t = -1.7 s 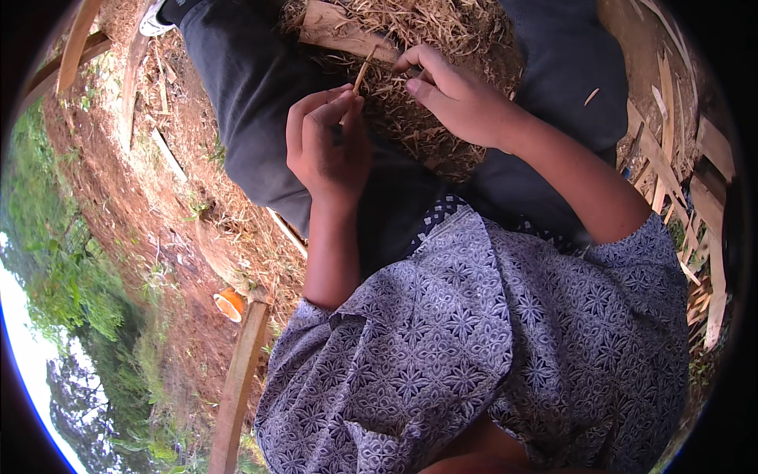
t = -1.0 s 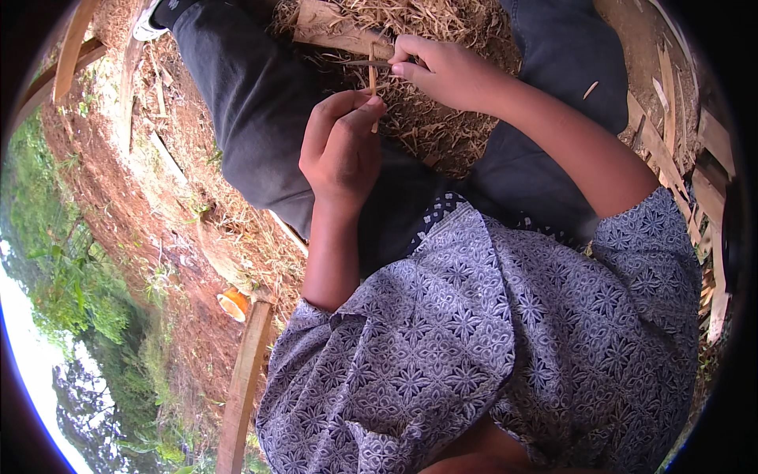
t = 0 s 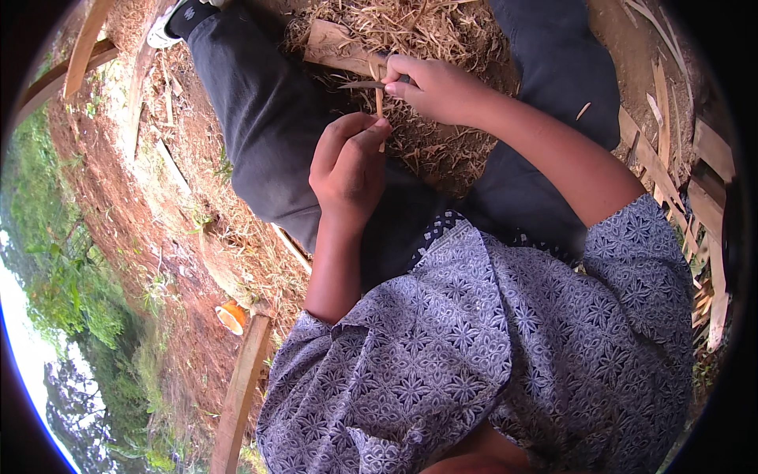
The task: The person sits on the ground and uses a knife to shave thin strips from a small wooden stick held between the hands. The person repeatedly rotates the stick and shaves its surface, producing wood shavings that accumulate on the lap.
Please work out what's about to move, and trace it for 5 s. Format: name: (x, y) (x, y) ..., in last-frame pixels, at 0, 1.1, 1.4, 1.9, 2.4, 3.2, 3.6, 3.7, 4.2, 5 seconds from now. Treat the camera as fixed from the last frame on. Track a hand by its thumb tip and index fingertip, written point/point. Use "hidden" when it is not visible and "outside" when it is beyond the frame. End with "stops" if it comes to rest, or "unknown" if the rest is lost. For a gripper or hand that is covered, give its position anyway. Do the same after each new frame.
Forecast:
curved knife with wooden handle: (400, 83) (414, 50) (419, 93) (411, 94) (403, 73) (416, 68) (407, 88) (405, 86) (411, 72) (406, 77)
right hand: (392, 87)/(397, 82) (388, 53)/(399, 26) (410, 97)/(413, 90) (400, 99)/(406, 93) (380, 82)/(391, 82) (392, 71)/(396, 55) (395, 94)/(400, 88) (395, 91)/(400, 84) (377, 86)/(385, 82) (375, 77)/(393, 79)

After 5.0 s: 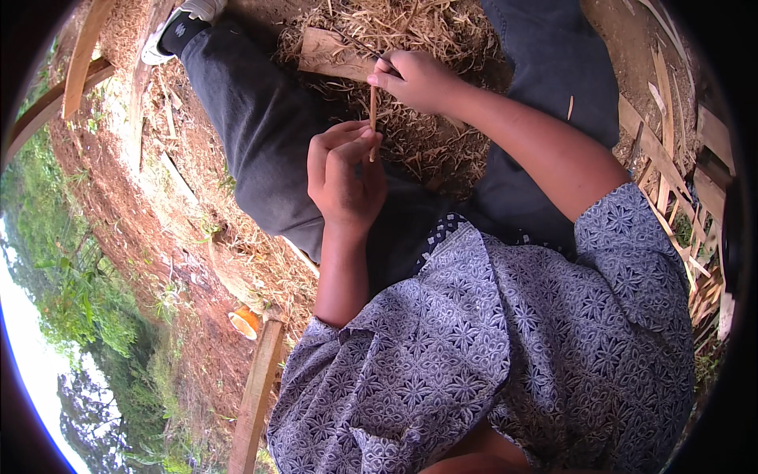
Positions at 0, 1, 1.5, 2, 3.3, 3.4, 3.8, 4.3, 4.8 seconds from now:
thin wooden stick: (373, 113) (355, 112) (361, 114) (365, 112) (319, 102) (302, 98) (317, 24) (398, 8) (500, 80)
curved knife with wooden handle: (400, 76) (393, 91) (399, 80) (408, 67) (426, 31) (416, 32) (479, 72) (522, 74) (575, 106)
left hand: (372, 132)/(368, 134) (349, 128)/(343, 130) (362, 129)/(355, 132) (365, 128)/(360, 132) (268, 137)/(258, 127) (240, 130)/(234, 117) (294, 79)/(300, 36) (389, 127)/(418, 141) (426, 152)/(449, 135)
right hand: (368, 79)/(387, 79) (379, 96)/(383, 86) (378, 84)/(381, 74) (392, 67)/(397, 55) (379, 39)/(393, 35) (375, 41)/(390, 39) (421, 69)/(428, 84) (478, 63)/(435, 39) (509, 103)/(496, 80)

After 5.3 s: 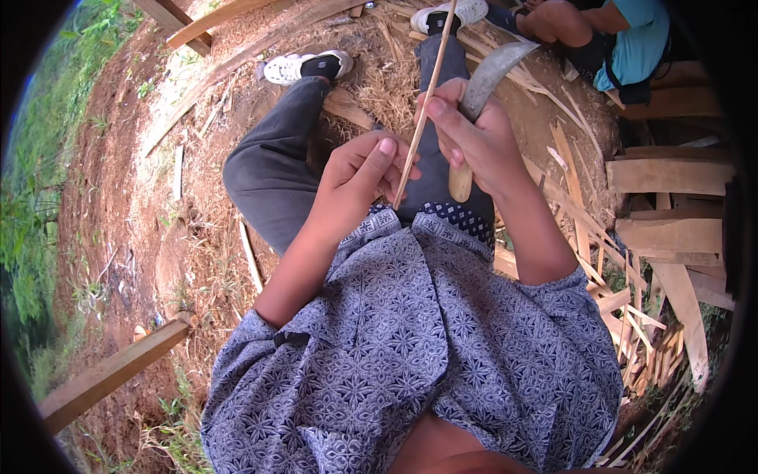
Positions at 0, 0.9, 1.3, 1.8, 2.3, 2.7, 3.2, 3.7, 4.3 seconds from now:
thin wooden stick: (426, 102) (385, 99) (399, 97) (401, 93) (407, 102) (399, 100) (419, 116) (418, 106) (408, 107)
curved knife with wooden handle: (468, 116) (414, 139) (481, 81) (423, 127) (484, 93) (425, 142) (486, 103) (440, 125) (432, 139)
left hand: (397, 144)/(412, 163) (371, 140)/(381, 173) (380, 154)/(386, 191) (379, 151)/(384, 193) (378, 162)/(383, 206) (376, 155)/(378, 199) (387, 178)/(383, 224) (389, 177)/(384, 215) (383, 176)/(381, 213)
right hand: (429, 101)/(425, 108) (403, 149)/(400, 135) (467, 82)/(466, 74) (414, 142)/(409, 128) (478, 90)/(474, 82) (414, 151)/(410, 136) (480, 103)/(476, 91) (440, 123)/(439, 110) (424, 149)/(419, 130)

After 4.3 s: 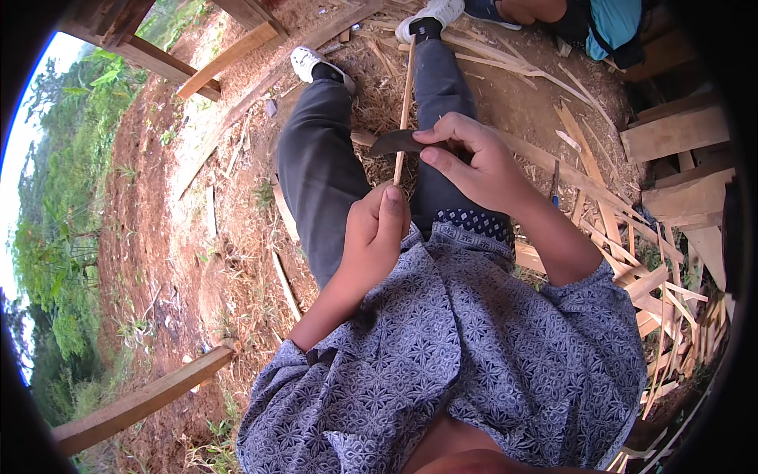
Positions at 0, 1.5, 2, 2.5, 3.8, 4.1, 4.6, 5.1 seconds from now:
thin wooden stick: (405, 116) (398, 129) (412, 135) (408, 136) (385, 137) (388, 124) (391, 129) (394, 125)
curved knife with wooden handle: (434, 142) (456, 129) (455, 116) (493, 126) (419, 185) (433, 148) (433, 183) (431, 156)
left hand: (393, 186)/(399, 222) (384, 195)/(390, 227) (393, 200)/(398, 236) (391, 205)/(395, 239) (378, 190)/(388, 225) (382, 188)/(389, 220) (386, 192)/(395, 219) (388, 190)/(393, 219)
right hand: (427, 153)/(420, 136) (452, 135)/(446, 120) (445, 125)/(444, 115) (467, 98)/(464, 94) (407, 198)/(404, 181) (426, 157)/(427, 143) (420, 196)/(414, 179) (421, 168)/(422, 153)

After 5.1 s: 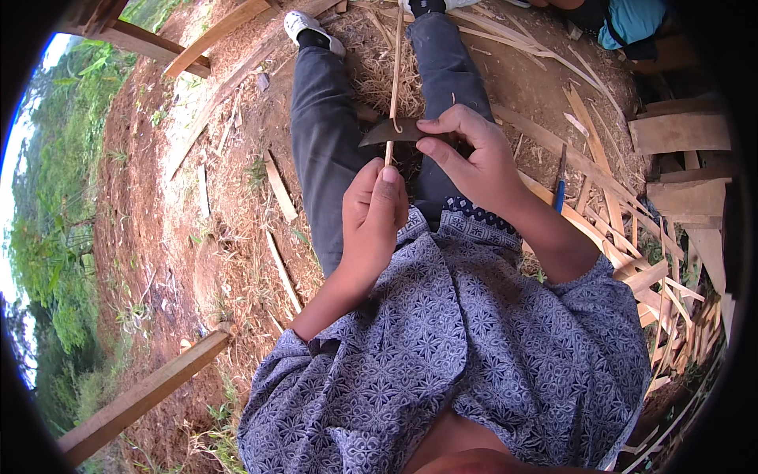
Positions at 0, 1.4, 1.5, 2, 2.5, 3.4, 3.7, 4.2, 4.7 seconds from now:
thin wooden stick: (394, 97) (431, 103) (421, 110) (385, 94) (398, 84) (401, 97) (393, 101) (420, 123) (408, 147)
curved knife with wooden handle: (434, 132) (483, 82) (528, 87) (477, 109) (443, 113) (453, 91) (451, 136) (470, 95) (491, 108)
left hand: (387, 167)/(392, 198) (403, 179)/(398, 213) (396, 190)/(393, 223) (370, 173)/(382, 212) (385, 165)/(391, 198) (378, 171)/(377, 204) (379, 174)/(378, 209) (390, 186)/(377, 215) (372, 188)/(349, 217)
right hand: (423, 144)/(424, 128) (484, 78)/(488, 68) (530, 55)/(533, 51) (474, 86)/(451, 75) (432, 122)/(433, 104) (443, 94)/(446, 73) (450, 117)/(415, 123) (431, 89)/(456, 101) (464, 88)/(479, 104)

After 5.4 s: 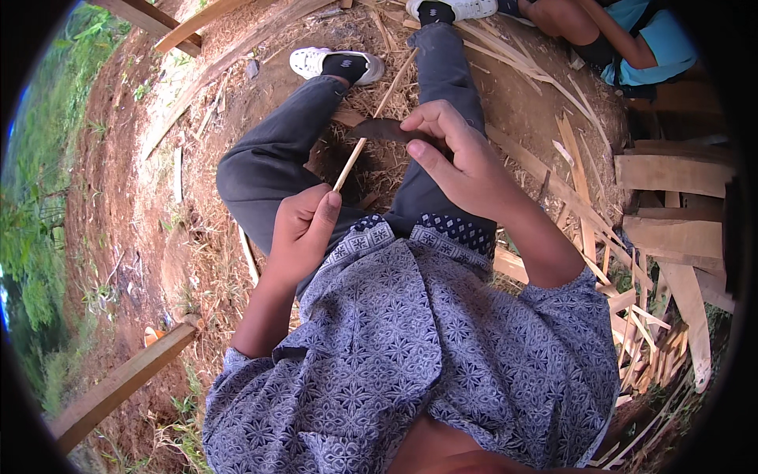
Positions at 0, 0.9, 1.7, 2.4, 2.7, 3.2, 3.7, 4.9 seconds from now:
thin wooden stick: (368, 130) (376, 149) (389, 149) (355, 119) (319, 145) (339, 102) (334, 128) (360, 138)
curved knife with wooden handle: (424, 137) (468, 132) (457, 121) (516, 160) (516, 169) (471, 146) (408, 173) (393, 168)
left hand: (335, 193)/(321, 223) (344, 214)/(334, 243) (346, 195)/(337, 238) (328, 181)/(356, 194) (311, 146)/(311, 142) (327, 85)/(330, 92) (330, 123)/(327, 125) (352, 142)/(344, 140)
right hand: (415, 143)/(411, 122) (424, 120)/(432, 108) (434, 96)/(440, 112) (505, 131)/(498, 122) (509, 142)/(501, 125) (454, 131)/(450, 97) (404, 175)/(402, 154) (390, 170)/(381, 155)

